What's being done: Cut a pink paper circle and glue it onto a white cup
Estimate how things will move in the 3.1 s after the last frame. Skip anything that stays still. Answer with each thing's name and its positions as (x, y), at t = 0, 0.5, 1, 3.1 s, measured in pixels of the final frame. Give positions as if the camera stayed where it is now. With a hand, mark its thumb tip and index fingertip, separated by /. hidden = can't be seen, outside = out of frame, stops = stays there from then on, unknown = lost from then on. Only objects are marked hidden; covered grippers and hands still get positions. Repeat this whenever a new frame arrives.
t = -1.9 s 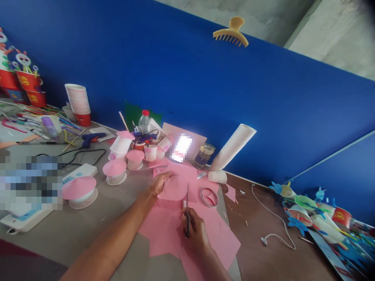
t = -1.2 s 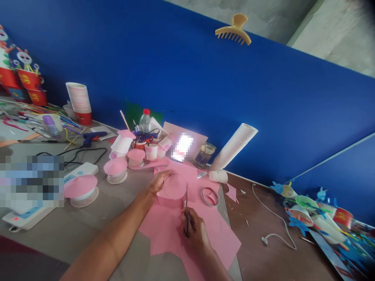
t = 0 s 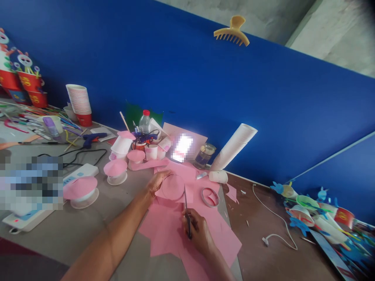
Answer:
black-handled scissors: (187, 215) (189, 214) (189, 215) (208, 210)
pink paper piece with drawn circle: (172, 187) (173, 190) (174, 193) (203, 193)
left hand: (173, 171)/(175, 175) (175, 174)/(178, 177) (177, 175)/(178, 178) (202, 214)/(206, 198)
right hand: (183, 217)/(182, 217) (185, 214)/(183, 216) (185, 213)/(183, 216) (206, 206)/(201, 207)

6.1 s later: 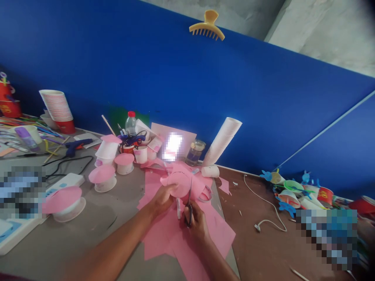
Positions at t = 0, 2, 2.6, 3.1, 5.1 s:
left hand: (179, 184)/(178, 185) (175, 180)/(176, 179) (174, 179)/(176, 178) (173, 178)/(175, 178) (173, 182)/(177, 180)
right hand: (186, 205)/(183, 206) (181, 207)/(179, 208) (181, 207)/(179, 208) (179, 208)/(178, 211) (186, 206)/(178, 210)

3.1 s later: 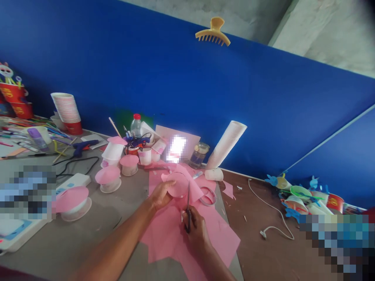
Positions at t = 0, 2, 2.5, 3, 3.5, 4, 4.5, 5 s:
left hand: (177, 181)/(179, 180) (177, 185)/(181, 183) (177, 187)/(181, 187) (178, 189)/(182, 189) (180, 191)/(183, 191) stops
right hand: (183, 211)/(182, 214) (190, 210)/(182, 213) (193, 210)/(184, 222) (192, 211)/(185, 225) stops

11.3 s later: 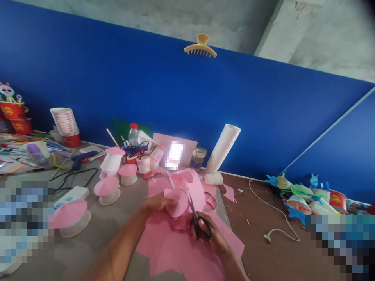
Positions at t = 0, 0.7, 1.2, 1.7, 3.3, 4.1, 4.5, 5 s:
black-handled scissors: (195, 215) (195, 214) (194, 213) (197, 212) (203, 210) stops
pink paper piece with drawn circle: (178, 201) (178, 192) (182, 188) (170, 180) (190, 190) stops
left hand: (179, 202)/(181, 202) (178, 200)/(186, 199) (172, 182)/(176, 189) (175, 184)/(175, 186) (190, 203)/(187, 206) (194, 206)/(192, 212) (194, 204)/(194, 215) (192, 203)/(186, 213)
right hand: (200, 220)/(189, 224) (200, 220)/(189, 221) (196, 219)/(187, 219) (200, 219)/(190, 216) (202, 217)/(194, 209) stops

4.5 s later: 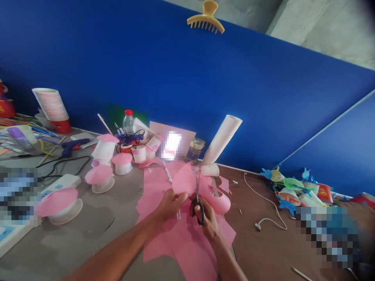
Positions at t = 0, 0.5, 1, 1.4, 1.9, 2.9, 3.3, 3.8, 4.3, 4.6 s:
pink paper piece with drawn circle: (185, 181) (184, 180) (183, 179) (182, 178) (182, 178) (181, 177) (180, 176) stops
left hand: (189, 195)/(189, 205) (187, 193)/(181, 204) (186, 192)/(182, 201) (182, 191)/(174, 197) (182, 191)/(172, 195) (181, 189)/(170, 193) (179, 188)/(168, 192) (176, 186)/(168, 192) unknown
right hand: (197, 205)/(190, 203) (195, 205)/(189, 201) (193, 205)/(189, 203) (192, 206)/(188, 203) stops

